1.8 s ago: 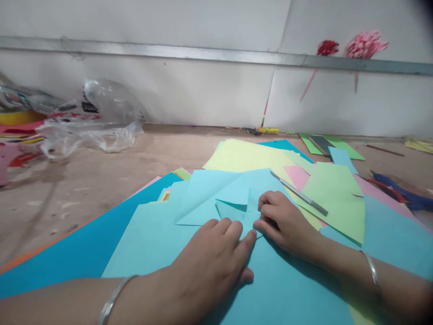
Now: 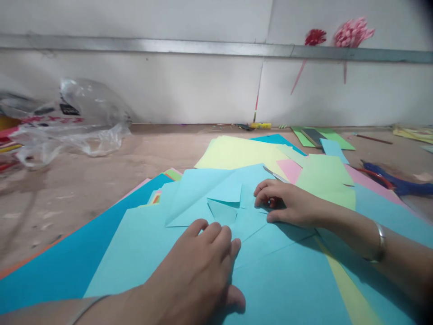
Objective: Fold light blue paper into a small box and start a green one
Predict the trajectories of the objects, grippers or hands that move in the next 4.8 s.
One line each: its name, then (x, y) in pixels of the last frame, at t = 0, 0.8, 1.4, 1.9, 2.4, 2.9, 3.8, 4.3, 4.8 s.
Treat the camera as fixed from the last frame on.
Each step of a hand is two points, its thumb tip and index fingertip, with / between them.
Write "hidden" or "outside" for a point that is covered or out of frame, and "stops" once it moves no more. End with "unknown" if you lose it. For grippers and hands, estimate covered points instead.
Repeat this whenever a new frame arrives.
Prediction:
small folded light blue paper: (237, 211) (235, 209) (237, 210) (240, 213) (239, 212) (240, 211) (236, 208) (242, 200) (243, 200)
left hand: (242, 305)/(230, 247) (235, 246)/(224, 244) (216, 223)/(222, 235) (225, 212)/(220, 222) (223, 213)/(219, 219) (221, 214)/(218, 218) (218, 207)/(225, 192) (223, 197)/(226, 191) (239, 202)/(228, 212)
right hand: (269, 219)/(260, 211) (261, 220)/(259, 226) (258, 218)/(254, 227) (252, 205)/(253, 212) (251, 202)/(256, 206) (256, 203)/(252, 201) (257, 206)/(250, 195) (259, 193)/(265, 201) (260, 195)/(263, 198)

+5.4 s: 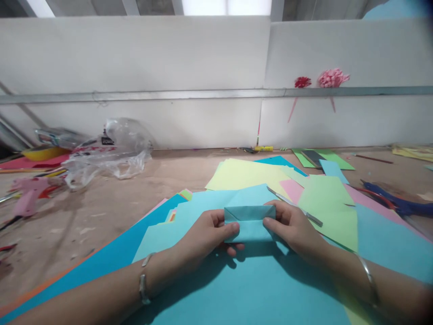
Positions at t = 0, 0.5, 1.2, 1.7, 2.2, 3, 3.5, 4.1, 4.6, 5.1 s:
small folded light blue paper: (250, 224) (249, 223) (249, 222) (245, 224) (258, 225) (260, 224) (264, 232) (268, 239) stops
left hand: (249, 224)/(241, 229) (247, 225)/(243, 228) (231, 227)/(240, 217) (241, 226)/(237, 211) (265, 235)/(271, 231) (254, 227)/(263, 215) (265, 242)/(268, 251) (271, 246)/(276, 259) (266, 245)/(271, 255) (266, 244)/(275, 251)
right hand: (261, 220)/(261, 218) (257, 222)/(260, 222) (272, 226)/(261, 224) (271, 226)/(260, 230) (260, 238)/(261, 240) (274, 226)/(272, 231) (277, 234)/(276, 240) (286, 234)/(287, 241) (275, 236)/(272, 232) (272, 236)/(272, 237)

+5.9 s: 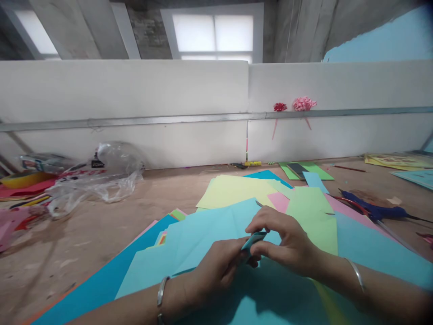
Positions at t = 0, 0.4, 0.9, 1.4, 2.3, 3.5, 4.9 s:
small folded light blue paper: (252, 242) (247, 247) (250, 264) (254, 267) (239, 210) (247, 232) (249, 233)
left hand: (247, 252)/(257, 263) (248, 252)/(250, 237) (245, 249)/(241, 262) (251, 248)/(243, 250) (243, 224)/(240, 214) (241, 243)/(252, 230) (243, 239)/(254, 230)
right hand: (251, 246)/(251, 239) (253, 243)/(255, 245) (253, 250)/(257, 260) (252, 232)/(259, 245) (262, 222)/(263, 232) (263, 231)/(255, 231) (260, 218)/(265, 222)

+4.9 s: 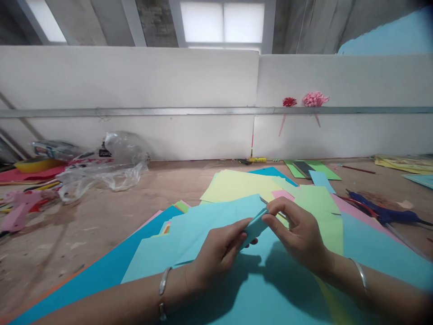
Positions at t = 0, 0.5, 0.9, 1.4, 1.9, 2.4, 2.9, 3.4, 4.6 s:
small folded light blue paper: (254, 228) (251, 228) (252, 228) (251, 234) (251, 239) stops
left hand: (247, 234)/(259, 226) (237, 224)/(244, 226) (238, 226)/(242, 226) (235, 228)/(244, 227) (235, 238)/(240, 244) (236, 244)/(236, 253) (233, 241)/(235, 252) (232, 244)/(233, 253) (238, 250)/(248, 245)
right hand: (266, 214)/(271, 219) (263, 216)/(263, 222) (262, 217)/(264, 220) (260, 222)/(262, 227) (262, 228)/(264, 235) (248, 237)/(252, 242) (272, 230)/(275, 244) (274, 239)/(275, 253) (271, 255)/(264, 248)

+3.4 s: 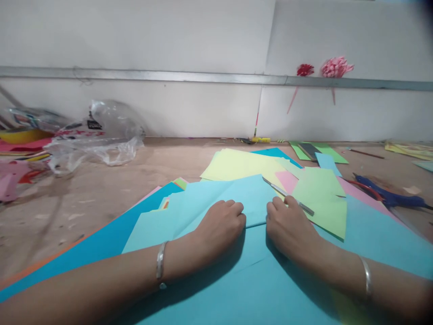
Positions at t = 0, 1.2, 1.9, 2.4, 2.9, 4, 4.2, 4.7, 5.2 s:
small folded light blue paper: (252, 218) (250, 217) (246, 219) (252, 217) (250, 201) (250, 196) (249, 197) (255, 206) (256, 211)
left hand: (234, 220)/(234, 229) (239, 226)/(249, 222) (222, 253)/(220, 262) (238, 221)/(244, 217) (242, 195)/(242, 192) (241, 200)/(246, 190) (241, 201)/(247, 194) (255, 213)/(259, 206) (253, 219)/(262, 211)
right hand: (276, 218)/(276, 230) (272, 231)/(264, 225) (274, 230)/(272, 237) (264, 216)/(260, 219) (260, 191)/(262, 198) (267, 194)/(259, 181) (268, 190)/(261, 183) (266, 201)/(261, 198) (265, 207)/(257, 204)

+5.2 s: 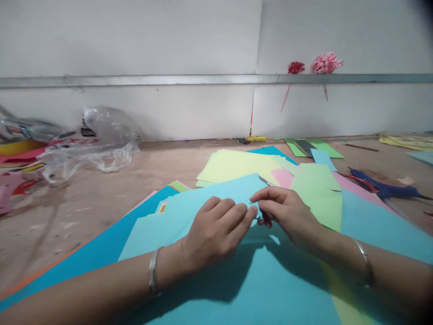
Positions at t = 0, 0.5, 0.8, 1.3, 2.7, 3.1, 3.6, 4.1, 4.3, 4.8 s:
small folded light blue paper: (250, 209) (251, 212) (252, 214) (250, 215) (244, 198) (245, 198) (242, 199) (244, 188) (241, 192) (238, 207)
left hand: (247, 218)/(256, 210) (253, 223)/(256, 222) (257, 228)/(252, 235) (245, 210)/(245, 217) (234, 189)/(227, 200) (235, 189)/(227, 199) (226, 180)/(232, 188) (233, 198)/(230, 176) (235, 196)/(234, 184) (238, 193)/(226, 174)
right hand: (259, 205)/(252, 202) (259, 209)/(251, 201) (258, 210)/(251, 200) (256, 208)/(248, 203) (257, 189)/(262, 198) (257, 191)/(261, 194) (259, 188)/(261, 191) (259, 187)/(255, 183) (251, 198)/(249, 190) (250, 218)/(263, 225)

